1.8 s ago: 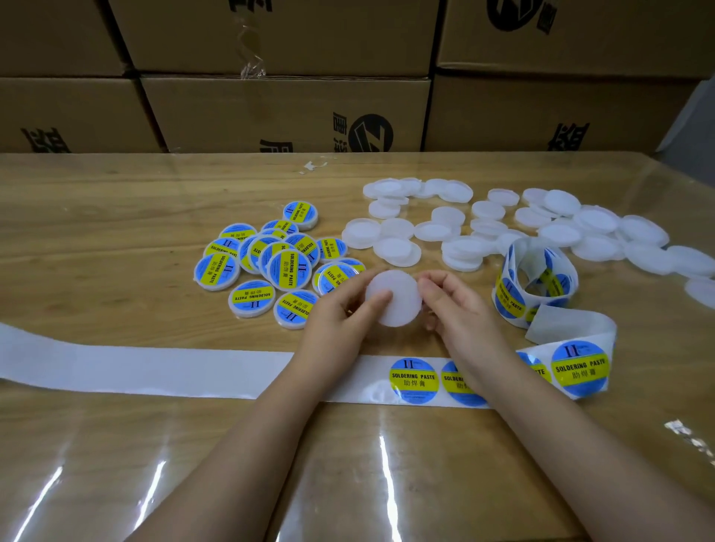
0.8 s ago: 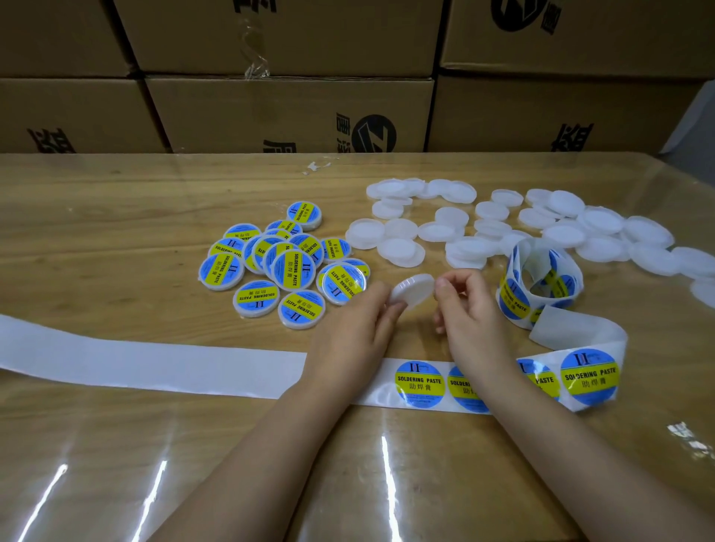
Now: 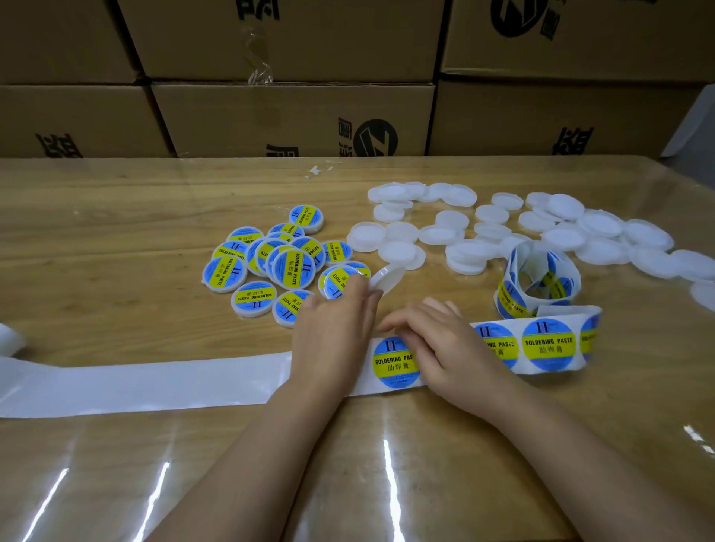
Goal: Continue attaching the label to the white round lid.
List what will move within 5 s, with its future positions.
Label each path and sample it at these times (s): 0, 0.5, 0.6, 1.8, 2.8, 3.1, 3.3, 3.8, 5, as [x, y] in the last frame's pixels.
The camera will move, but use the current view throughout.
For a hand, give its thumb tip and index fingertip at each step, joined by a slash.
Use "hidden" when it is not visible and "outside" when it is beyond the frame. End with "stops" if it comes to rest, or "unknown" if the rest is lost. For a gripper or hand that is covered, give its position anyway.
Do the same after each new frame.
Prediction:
white round lid: [385, 279] [398, 289] [398, 290] [401, 293] [408, 298] [405, 293] [410, 292] [407, 296] [415, 313]
long backing strip of labels: [369, 367] [357, 373] [357, 373] [391, 355] stops
round blue and yellow label: [397, 362] [380, 363] [379, 365] [411, 293] [410, 299] [407, 293] [411, 292] [407, 296] [415, 313]
round blue and yellow label: [437, 368] [417, 353] [416, 355] [430, 359] stops
round blue and yellow label: [497, 346] [480, 350] [479, 351] [460, 370] stops
left hand: [376, 288]/[361, 292] [395, 298]/[386, 314] [395, 300]/[387, 317] [391, 298]/[398, 286] [400, 306]/[410, 294] [395, 301]/[404, 291] [394, 298]/[404, 286] [391, 296]/[408, 288] [412, 312]/[419, 305]
right hand: [402, 330]/[378, 329] [397, 349]/[367, 336] [393, 352]/[365, 342] [427, 287]/[425, 280] [422, 291]/[424, 290] [421, 286]/[445, 278] [397, 305]/[413, 278] [415, 296]/[406, 273] [422, 285]/[400, 288]

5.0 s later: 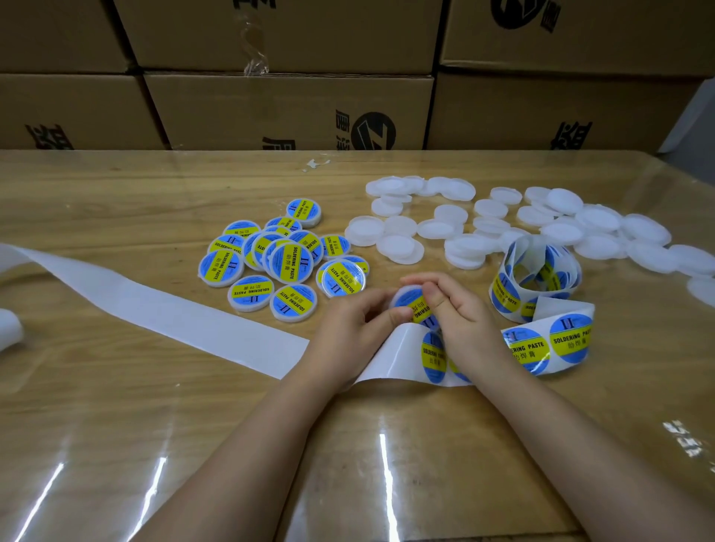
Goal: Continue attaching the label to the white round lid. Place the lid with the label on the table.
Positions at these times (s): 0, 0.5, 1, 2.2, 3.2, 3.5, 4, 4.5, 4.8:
white round lid: [414, 307] [407, 300] [400, 296] [335, 274] [323, 275] stops
white round lid: [395, 246] [395, 246] [395, 246] [395, 246] [402, 245] [389, 255] [368, 286] [383, 286] [396, 288]
long backing strip of labels: [397, 354] [397, 354] [397, 354] [397, 354] [419, 359] [419, 371] [389, 381] [373, 369] [359, 367]
round blue and yellow label: [414, 307] [407, 300] [400, 296] [335, 273] [323, 274] stops
round blue and yellow label: [433, 358] [433, 358] [433, 358] [433, 358] [450, 363] [451, 374] [423, 375] [400, 363] [388, 359]
round blue and yellow label: [461, 371] [461, 371] [461, 371] hidden hidden hidden hidden hidden [427, 353]
left hand: [411, 306]/[418, 299] [400, 295]/[412, 286] [392, 287]/[408, 283] [358, 296]/[344, 263] [380, 248]/[382, 249] [381, 256]/[377, 267] [344, 277]/[348, 286] [374, 282]/[360, 305] [382, 284]/[378, 302]
right hand: [422, 279]/[399, 282] [420, 281]/[400, 267] [413, 289]/[401, 264] [425, 294]/[403, 291] [420, 323]/[409, 329] [420, 325]/[409, 329] [414, 337]/[386, 305] [411, 342]/[379, 322] [404, 342]/[376, 326]

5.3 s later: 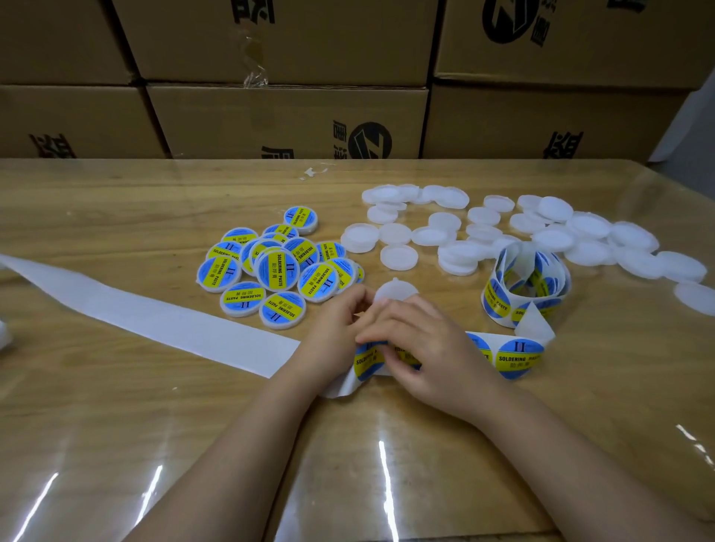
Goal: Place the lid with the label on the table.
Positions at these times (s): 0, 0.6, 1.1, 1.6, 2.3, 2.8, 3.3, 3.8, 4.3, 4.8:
white round lid: [395, 298] [383, 286] [391, 289] [396, 293] [402, 297] [399, 292] [411, 309] [409, 311] [412, 321] [395, 307]
long backing strip of labels: [349, 378] [360, 353] [380, 376] stops
round blue and yellow label: [369, 360] [383, 347] [410, 285] [401, 294] [404, 297] [401, 292] [411, 309] [409, 310] [413, 320] [394, 306]
round blue and yellow label: [409, 356] [421, 348] [434, 379] stops
left hand: [383, 306]/[384, 316] [378, 297]/[381, 297] [383, 299]/[391, 296] [388, 304]/[395, 301] [393, 310]/[398, 308] [391, 306]/[396, 308] [393, 303]/[404, 315] [386, 295]/[397, 319] [389, 298]/[399, 320] [372, 279]/[391, 299]
right hand: [381, 343]/[356, 334] [392, 322]/[390, 321] [431, 278]/[427, 277] [421, 285]/[419, 284] [418, 290]/[420, 290] [413, 293]/[436, 272] [404, 296]/[416, 293] [387, 311]/[422, 302] [400, 299]/[415, 307] [379, 319]/[388, 285]

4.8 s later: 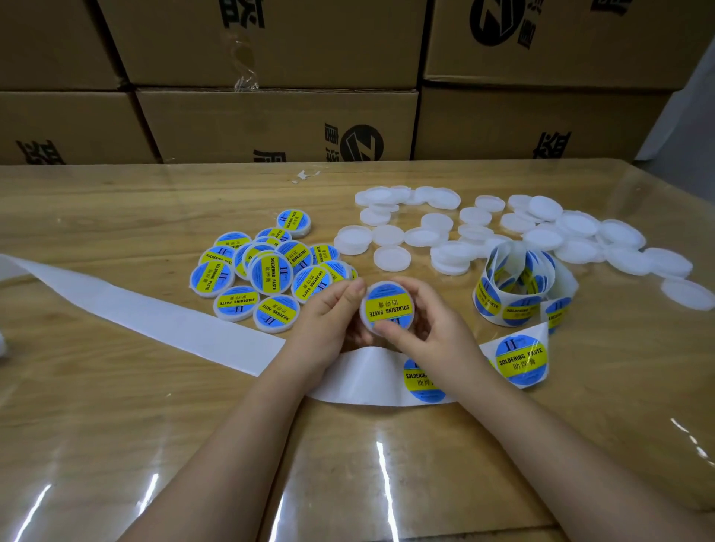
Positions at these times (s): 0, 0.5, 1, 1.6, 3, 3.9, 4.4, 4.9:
white round lid: [388, 308] [389, 301] [385, 302] [378, 317] [380, 306] [366, 290] [324, 295] [308, 278]
round blue and yellow label: [388, 307] [389, 301] [385, 302] [378, 317] [380, 305] [367, 290] [324, 294] [308, 277]
left hand: [365, 281]/[385, 301] [379, 299]/[386, 295] [375, 290]/[390, 287] [371, 287]/[381, 310] [402, 318]/[386, 277] [350, 279]/[358, 262] [303, 285]/[301, 262] [334, 301]/[312, 272]
right hand: [373, 320]/[380, 286] [384, 316]/[389, 271] [399, 303]/[384, 274] [388, 305]/[390, 304] [398, 303]/[389, 292] [408, 293]/[398, 282] [409, 302]/[396, 290] [406, 302]/[392, 295]

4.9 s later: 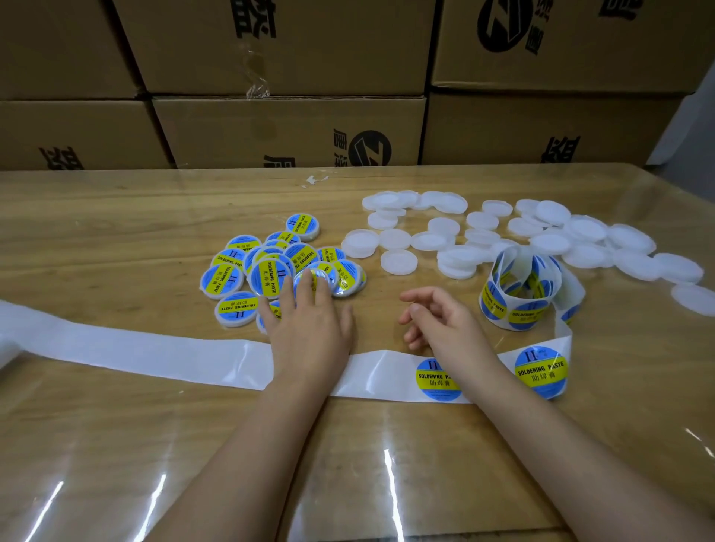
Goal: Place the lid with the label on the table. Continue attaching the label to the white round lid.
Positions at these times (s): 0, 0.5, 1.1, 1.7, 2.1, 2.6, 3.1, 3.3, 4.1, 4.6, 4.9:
white round lid: [361, 242] [368, 239] [409, 247] [406, 311] [350, 312] [365, 298] [377, 305] [384, 308] [380, 308] [378, 283] [389, 288]
long backing strip of labels: [382, 375] [382, 375] [382, 375] [382, 375] [357, 363] [355, 361] [344, 372] [349, 382] [358, 375] [388, 346] [388, 346]
round blue and yellow label: [438, 379] [438, 379] [438, 379] [438, 379] [380, 359] [381, 357] [368, 361] [366, 368] [379, 365] [393, 300] [405, 284]
left hand: [341, 303]/[320, 274] [363, 241]/[356, 225] [409, 242]/[396, 242] [390, 296]/[391, 308] [335, 295]/[332, 297] [355, 281]/[351, 288] [367, 292]/[365, 301] [378, 299]/[374, 310] [376, 299]/[368, 304] [369, 295]/[368, 284] [380, 299]/[386, 287]
right hand: [412, 304]/[398, 297] [410, 306]/[396, 305] [412, 302]/[398, 303] [437, 294]/[427, 299] [396, 331]/[380, 306] [401, 334]/[369, 312] [385, 340]/[363, 327] [382, 346]/[357, 335] [379, 340]/[373, 339] [415, 294]/[413, 291] [427, 280]/[423, 275]

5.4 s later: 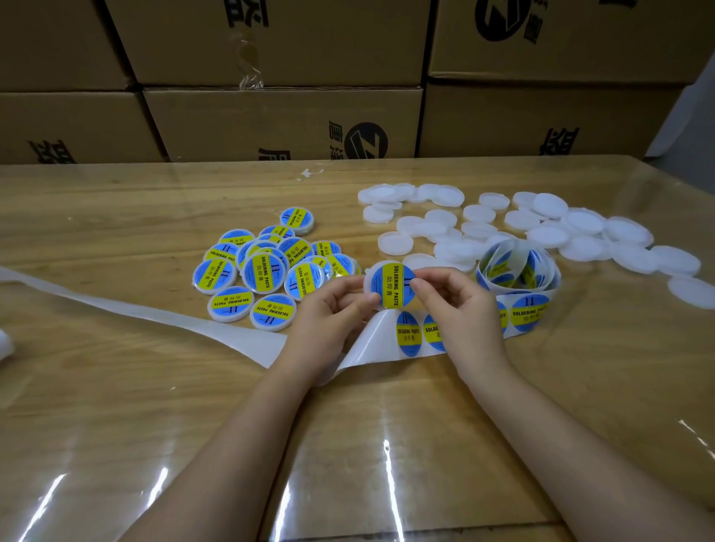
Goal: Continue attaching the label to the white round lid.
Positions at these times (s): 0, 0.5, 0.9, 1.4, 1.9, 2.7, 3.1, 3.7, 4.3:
left hand: [376, 296]/[382, 283] [378, 296]/[383, 280] [380, 295]/[385, 281] [379, 291]/[389, 279] [378, 299]/[385, 271] [380, 307]/[390, 281] [382, 304]/[396, 284] [379, 312]/[398, 287] [375, 309]/[397, 281]
right hand: [415, 280]/[410, 274] [415, 279]/[412, 274] [412, 280]/[410, 275] [406, 282]/[426, 265] [387, 300]/[395, 260] [386, 311]/[394, 260] [402, 304]/[392, 266] [401, 303]/[389, 270] [397, 303]/[395, 257]

